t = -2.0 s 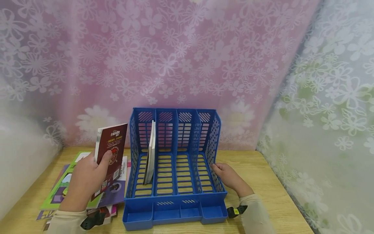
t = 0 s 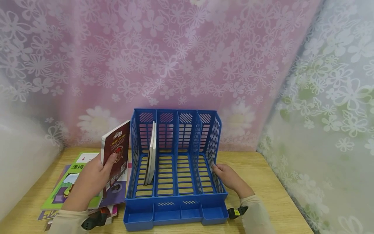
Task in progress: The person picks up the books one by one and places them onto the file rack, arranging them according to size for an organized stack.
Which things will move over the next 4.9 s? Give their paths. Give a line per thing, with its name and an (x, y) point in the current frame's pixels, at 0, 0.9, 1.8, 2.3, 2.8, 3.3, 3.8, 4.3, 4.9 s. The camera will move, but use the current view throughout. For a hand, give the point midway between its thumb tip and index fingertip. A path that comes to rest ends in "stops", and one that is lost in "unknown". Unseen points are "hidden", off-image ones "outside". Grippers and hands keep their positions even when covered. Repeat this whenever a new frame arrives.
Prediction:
dark red book: (116, 155) (113, 156) (120, 154) (114, 152) (114, 152) (106, 145) (75, 131) (98, 132) (132, 142)
left hand: (121, 151) (119, 164) (123, 157) (120, 155) (117, 155) (105, 150) (80, 142) (100, 147) (133, 160)

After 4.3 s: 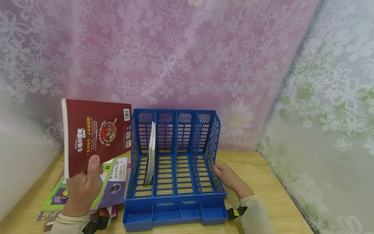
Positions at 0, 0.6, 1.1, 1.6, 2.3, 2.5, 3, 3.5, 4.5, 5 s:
dark red book: (97, 133) (131, 142) (134, 149) (136, 158) (140, 158) (145, 158) (147, 159) (147, 157) (144, 156) (144, 156)
left hand: (100, 147) (132, 160) (134, 167) (137, 162) (143, 162) (146, 166) (149, 178) (151, 172) (136, 167) (135, 171)

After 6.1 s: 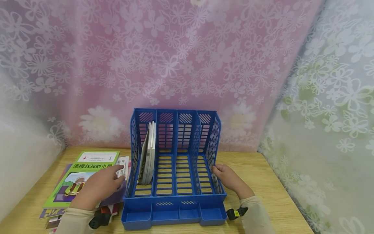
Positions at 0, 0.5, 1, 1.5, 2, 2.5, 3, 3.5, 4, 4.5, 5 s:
green book: (83, 178) (83, 178) (85, 178) (88, 179) (91, 177) (92, 177) (92, 178) (92, 178) (91, 164) (100, 147) (105, 152)
left hand: (129, 172) (114, 175) (111, 183) (110, 185) (114, 180) (113, 182) (115, 182) (122, 175) (113, 165) (106, 147) (112, 156)

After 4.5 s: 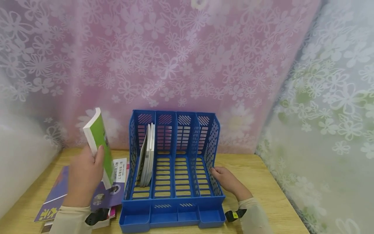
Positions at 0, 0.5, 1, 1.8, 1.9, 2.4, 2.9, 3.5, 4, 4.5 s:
green book: (99, 148) (104, 154) (106, 153) (109, 153) (109, 153) (109, 153) (109, 154) (110, 152) (110, 152) (101, 144)
left hand: (104, 149) (111, 157) (114, 157) (116, 158) (116, 158) (116, 158) (115, 158) (117, 157) (116, 157) (105, 146)

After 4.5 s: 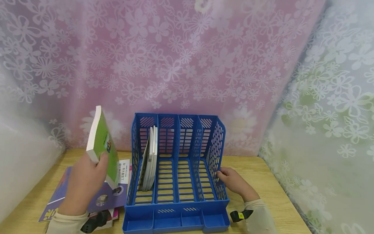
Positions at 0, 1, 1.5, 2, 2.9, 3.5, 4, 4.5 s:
green book: (104, 147) (119, 143) (128, 141) (134, 148) (143, 162) (146, 163) (146, 162) (146, 160)

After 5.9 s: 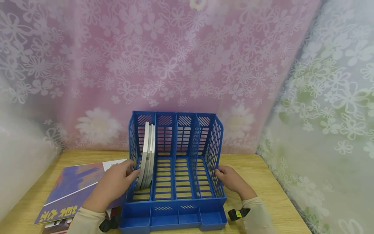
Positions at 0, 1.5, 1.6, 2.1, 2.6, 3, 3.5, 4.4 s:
left hand: (143, 168) (126, 179) (121, 178) (122, 191) (124, 191) (123, 189) (123, 190) (121, 187)

